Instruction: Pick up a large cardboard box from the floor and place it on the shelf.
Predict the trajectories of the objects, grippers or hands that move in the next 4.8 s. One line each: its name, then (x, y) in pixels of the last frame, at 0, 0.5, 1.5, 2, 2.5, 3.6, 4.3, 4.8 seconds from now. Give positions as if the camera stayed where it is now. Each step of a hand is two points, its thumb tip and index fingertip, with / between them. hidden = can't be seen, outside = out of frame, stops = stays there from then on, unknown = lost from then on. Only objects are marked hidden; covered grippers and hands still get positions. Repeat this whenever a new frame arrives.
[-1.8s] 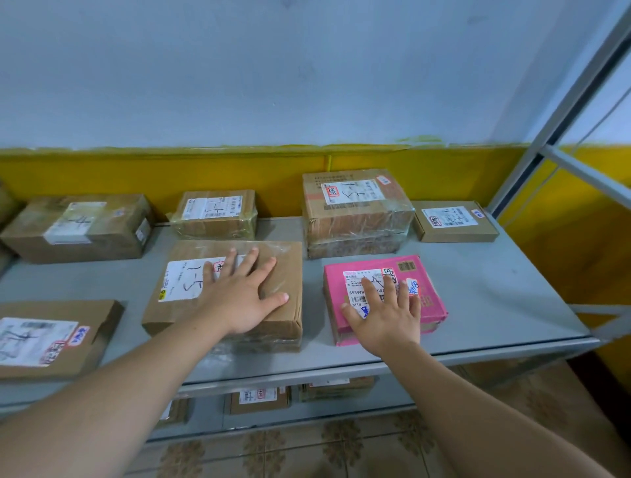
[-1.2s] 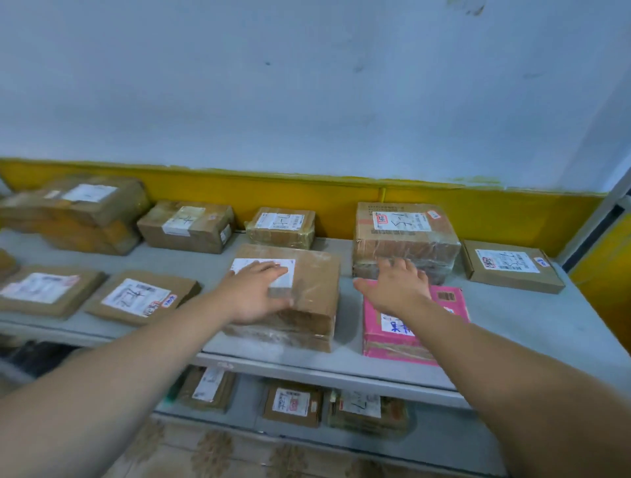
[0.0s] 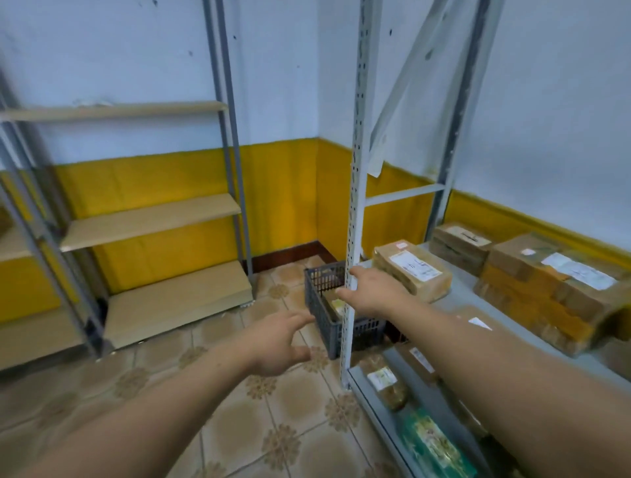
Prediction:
large cardboard box with crossed yellow tape: (335, 304) (335, 304) (335, 304) (335, 304) (343, 302) (344, 268) (310, 176) (287, 165)
left hand: (317, 348)/(318, 308) (270, 259)/(271, 241) (295, 224)/(301, 223) (310, 235)/(317, 236) (326, 277)/(329, 275) (323, 244)/(326, 238) (272, 166)/(276, 150) (247, 158)/(252, 133)
right hand: (335, 286)/(350, 271) (288, 233)/(298, 221) (331, 224)/(344, 229) (340, 238)/(351, 244) (351, 287)/(358, 293) (348, 252)/(363, 255) (299, 164)/(314, 155) (263, 152)/(279, 133)

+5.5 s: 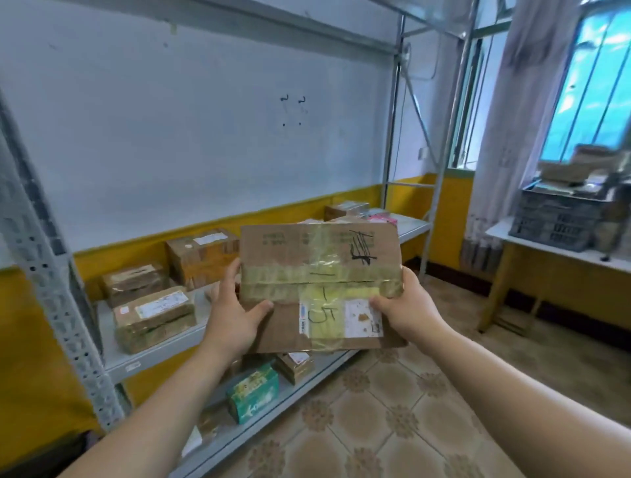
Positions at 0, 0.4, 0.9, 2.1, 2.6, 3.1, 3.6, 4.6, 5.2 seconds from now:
large cardboard box with crossed yellow tape: (321, 287) (362, 260) (391, 229) (458, 195) (463, 193) (426, 193) (407, 203) (408, 219) (409, 218)
left hand: (272, 297)/(242, 254) (330, 262)/(305, 227) (367, 227)/(342, 198) (440, 201)/(431, 185) (451, 197)/(444, 185) (421, 198)/(411, 188) (407, 202)/(395, 196) (404, 213)/(389, 214) (407, 211)/(388, 217)
right hand: (371, 296)/(388, 265) (399, 271)/(423, 234) (433, 234)/(442, 225) (477, 184)/(494, 169) (477, 183)/(489, 171) (437, 183)/(442, 173) (414, 192)/(414, 185) (404, 208)/(397, 204) (402, 207)/(398, 204)

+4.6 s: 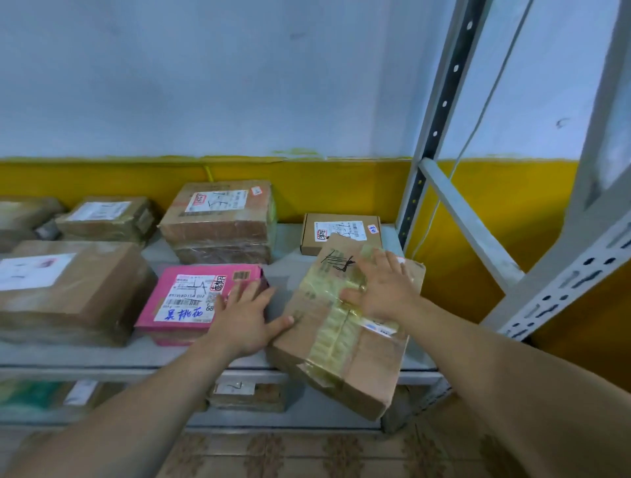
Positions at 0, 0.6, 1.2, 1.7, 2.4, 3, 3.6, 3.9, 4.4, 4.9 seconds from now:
large cardboard box with crossed yellow tape: (347, 320) (355, 320) (349, 315) (352, 307) (349, 304) (341, 302) (341, 305) stops
left hand: (294, 312)/(274, 282) (289, 319)/(270, 286) (285, 309)/(269, 274) (254, 301)/(243, 269) (238, 306)/(222, 273) (260, 306)/(246, 279) (240, 301)/(229, 276) (229, 302)/(211, 284) (238, 232)/(226, 206) (252, 212)/(239, 197)
right hand: (338, 288)/(354, 253) (342, 278)/(372, 253) (338, 289)/(363, 257) (333, 287)/(361, 256) (314, 291)/(342, 261) (336, 287)/(359, 258) (334, 292)/(353, 262) (309, 288)/(329, 265) (315, 228)/(338, 211) (314, 240)/(327, 220)

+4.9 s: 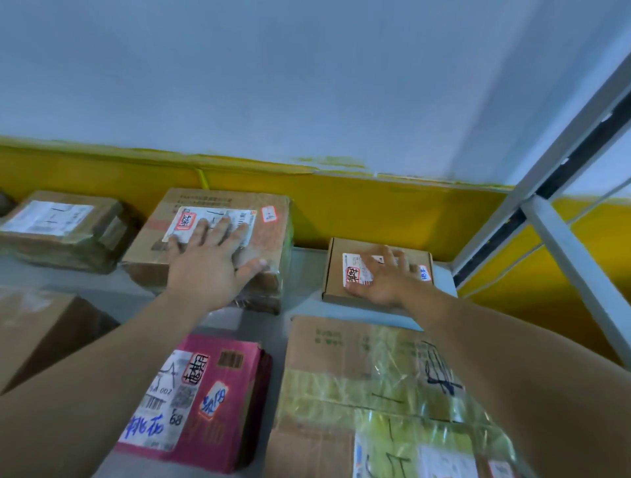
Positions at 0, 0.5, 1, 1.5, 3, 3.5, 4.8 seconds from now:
brown box with clear tape and white 1-5 label: (39, 335) (39, 335) (39, 335) (39, 335) outside outside outside
left hand: (262, 257)/(244, 220) (260, 256)/(242, 223) (75, 321)/(56, 272) (34, 332)/(29, 275) outside outside (3, 247)/(9, 211)
right hand: (344, 286)/(361, 251) (331, 272)/(349, 242) (190, 275)/(217, 225) (175, 267)/(200, 227) (2, 397)/(63, 327) outside (55, 224)/(92, 202)

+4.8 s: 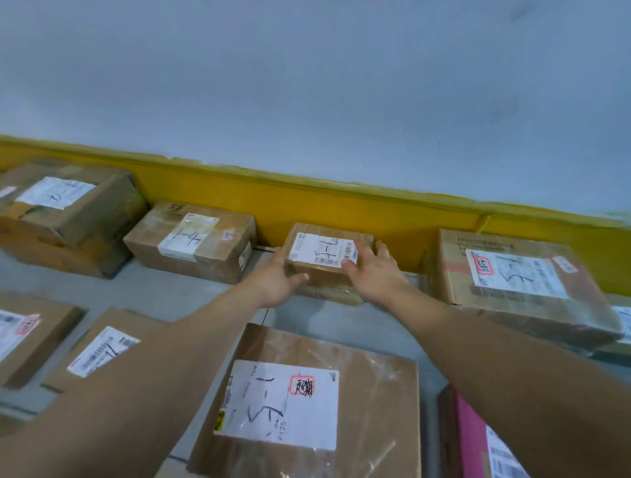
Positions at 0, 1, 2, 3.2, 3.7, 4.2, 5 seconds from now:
flat cardboard box with label and blue-red sticker: (107, 353) (107, 353) (140, 374) (154, 371) stops
left hand: (309, 277)/(295, 243) (121, 316)/(126, 274) (87, 374)/(97, 324) (173, 247)/(175, 220) (53, 286)/(76, 264) outside outside
right hand: (344, 258)/(357, 237) (203, 257)/(241, 236) (158, 344)/(198, 316) (225, 235)/(256, 220) (121, 251)/(161, 228) (21, 327)/(69, 299) (43, 199)/(88, 177)

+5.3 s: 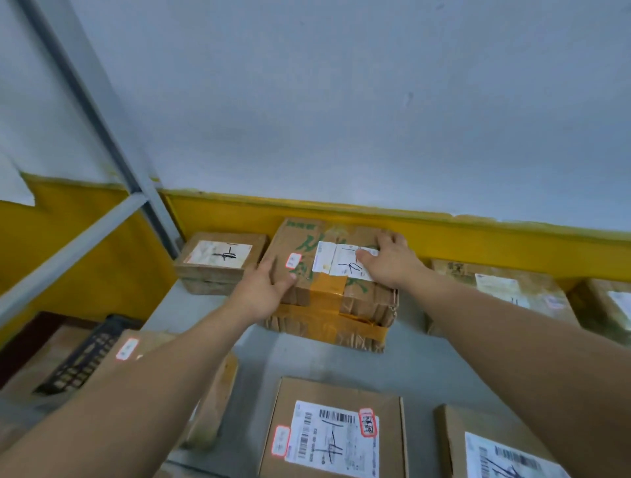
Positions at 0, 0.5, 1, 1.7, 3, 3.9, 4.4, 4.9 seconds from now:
cardboard box with orange tape and green print: (333, 282) (346, 281) (358, 278) stops
left hand: (294, 271)/(272, 249) (306, 277)/(287, 250) (193, 328)/(180, 298) (140, 396)/(133, 351) (176, 353)/(168, 313) (174, 372)/(180, 321) (192, 438)/(196, 370) (253, 348)/(248, 304)
right hand: (356, 249)/(378, 235) (368, 255)/(389, 240) (262, 282)/(276, 246) (182, 377)/(220, 338) (214, 281)/(226, 248) (236, 348)/(267, 298) (274, 400)/(305, 337) (321, 316)/(349, 284)

